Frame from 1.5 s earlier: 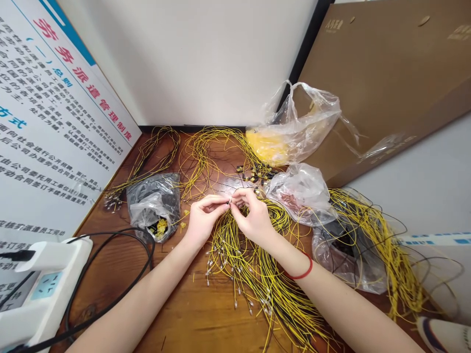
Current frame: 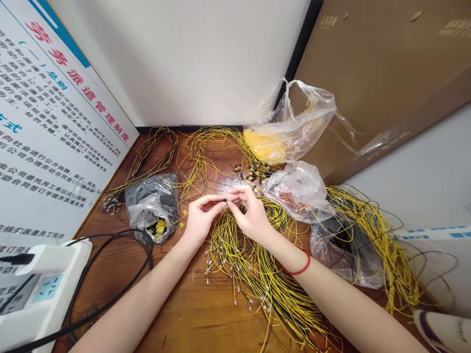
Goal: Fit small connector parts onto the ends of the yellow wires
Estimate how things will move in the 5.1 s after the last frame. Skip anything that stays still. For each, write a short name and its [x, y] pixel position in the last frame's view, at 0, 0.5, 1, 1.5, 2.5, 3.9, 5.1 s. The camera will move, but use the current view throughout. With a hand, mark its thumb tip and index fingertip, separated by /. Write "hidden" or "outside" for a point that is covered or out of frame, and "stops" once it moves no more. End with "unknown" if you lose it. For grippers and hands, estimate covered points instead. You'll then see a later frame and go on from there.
right hand: [229, 203]/[231, 195] [230, 202]/[231, 196] [228, 201]/[230, 199] [233, 202]/[231, 207] stops

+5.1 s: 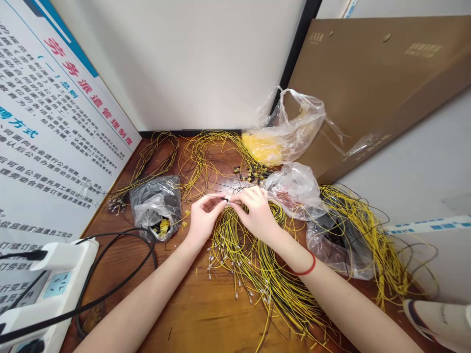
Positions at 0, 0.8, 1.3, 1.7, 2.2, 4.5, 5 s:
small black connector sleeve: [226, 200] [227, 202] [227, 204] [227, 205] [219, 201] [229, 182] [215, 193]
yellow and black wire lead: [233, 199] [224, 200] [233, 204] [233, 205] [230, 204] [250, 181] [224, 190]
left hand: [229, 203]/[226, 197] [237, 207]/[231, 201] [230, 200]/[226, 201] [227, 202]/[226, 206] [218, 197]/[216, 203] [229, 175]/[227, 187] [215, 189]/[215, 197]
right hand: [231, 202]/[231, 205] [227, 198]/[225, 205] [228, 208]/[226, 204] [232, 206]/[228, 207] [247, 251]/[248, 260] [263, 183]/[260, 182] [228, 191]/[225, 195]

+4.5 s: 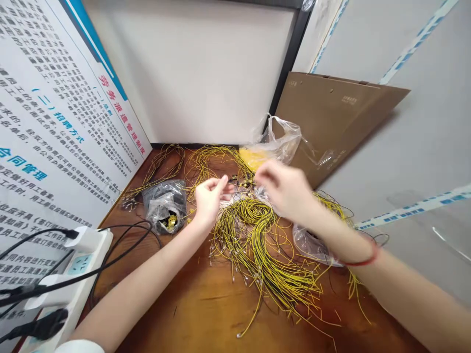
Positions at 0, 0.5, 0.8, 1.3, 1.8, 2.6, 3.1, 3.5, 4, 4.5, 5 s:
small black connector sleeve: [230, 180] [217, 193] [219, 193] [222, 194] stops
yellow and black wire lead: [246, 179] [224, 191] [225, 192] [228, 190] [228, 192] stops
left hand: [230, 174]/[228, 185] [217, 190]/[217, 197] [218, 191]/[218, 197] [221, 193]/[221, 197] stops
right hand: [255, 180]/[253, 180] [227, 191]/[225, 195] [226, 193]/[224, 197] [230, 190]/[231, 194] [228, 192]/[230, 197] [225, 195]/[223, 196] stops

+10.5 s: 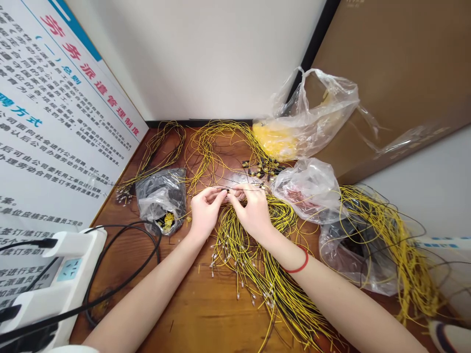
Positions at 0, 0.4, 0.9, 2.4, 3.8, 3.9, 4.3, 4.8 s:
small black connector sleeve: [227, 190] [228, 192] [240, 195] [233, 210] [211, 206] [214, 202] [242, 213] [190, 165]
yellow and black wire lead: [235, 189] [236, 192] [237, 192] [241, 198] [328, 160] [300, 183] [249, 213] [327, 171]
left hand: [230, 191]/[225, 191] [231, 193]/[228, 191] [244, 199]/[232, 200] [239, 217]/[239, 217] [212, 207]/[210, 214] [217, 204]/[217, 209] [243, 217]/[249, 219] [190, 165]/[191, 166]
right hand: [232, 193]/[230, 193] [232, 192]/[229, 194] [246, 201]/[240, 199] [243, 193]/[243, 197] outside/[431, 108] [363, 145]/[387, 162] [243, 209]/[249, 225] outside

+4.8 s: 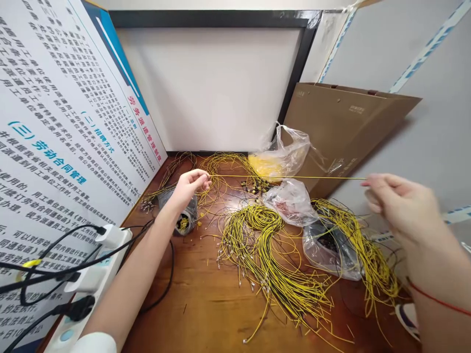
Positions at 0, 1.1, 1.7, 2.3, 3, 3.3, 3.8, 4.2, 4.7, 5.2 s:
small black connector sleeve: [210, 176] [240, 190] [232, 190] [238, 193] [237, 192] [237, 192] [236, 190] [231, 186] [227, 182] [238, 186]
yellow and black wire lead: [287, 177] [243, 201] [237, 200] [242, 198] [242, 195] [241, 196] [241, 195] [232, 199] [229, 203] [240, 197]
left hand: [211, 176]/[210, 178] [243, 191]/[245, 193] [233, 188]/[235, 192] [240, 193]/[238, 197] [241, 191]/[239, 197] [241, 191]/[238, 198] [240, 187]/[238, 193] [234, 180]/[234, 184] [231, 176]/[231, 181] [244, 182]/[240, 191]
right hand: [362, 172]/[360, 186] [240, 194]/[241, 201] [238, 197]/[235, 204] [243, 190]/[241, 193] [242, 187]/[241, 186] [244, 188]/[238, 184] [245, 189]/[244, 190] [232, 198]/[231, 207] [232, 209]/[233, 218] [240, 184]/[237, 186]

